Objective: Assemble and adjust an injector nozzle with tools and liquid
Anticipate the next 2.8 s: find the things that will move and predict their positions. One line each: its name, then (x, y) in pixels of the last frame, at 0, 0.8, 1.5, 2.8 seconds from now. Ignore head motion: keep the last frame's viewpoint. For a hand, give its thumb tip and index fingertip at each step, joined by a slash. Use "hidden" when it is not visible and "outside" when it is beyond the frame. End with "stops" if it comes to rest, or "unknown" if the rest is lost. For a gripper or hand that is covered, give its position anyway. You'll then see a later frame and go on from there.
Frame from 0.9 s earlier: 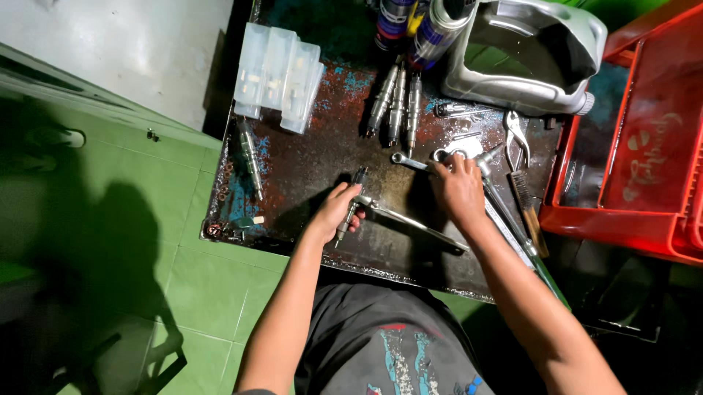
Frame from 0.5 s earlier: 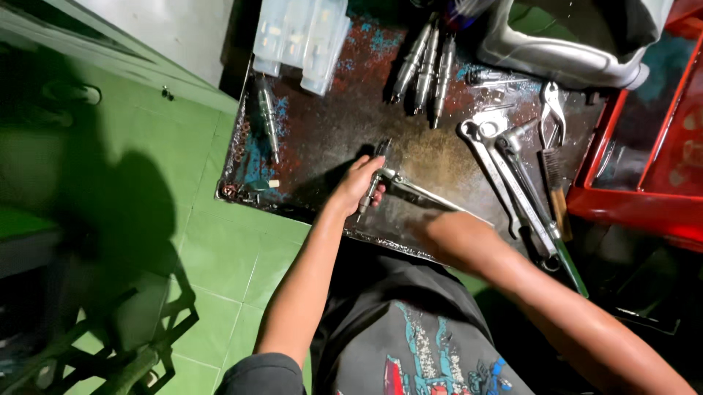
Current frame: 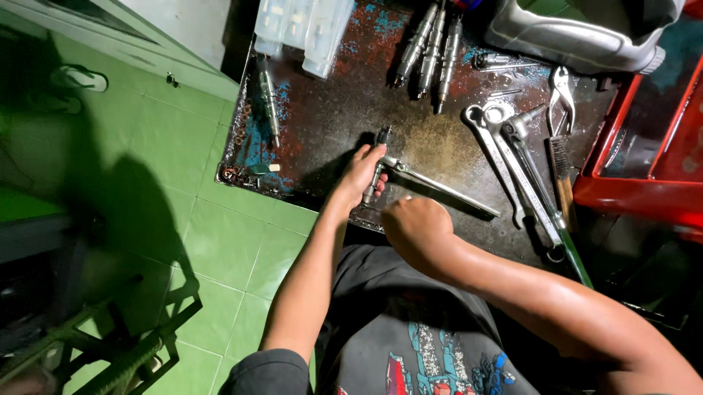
silver combination wrench: (497, 166) (497, 166) (497, 166) (559, 216)
right hand: (399, 225)/(402, 229) (407, 220)/(422, 220) (411, 227)/(411, 231) (524, 227)/(533, 220)

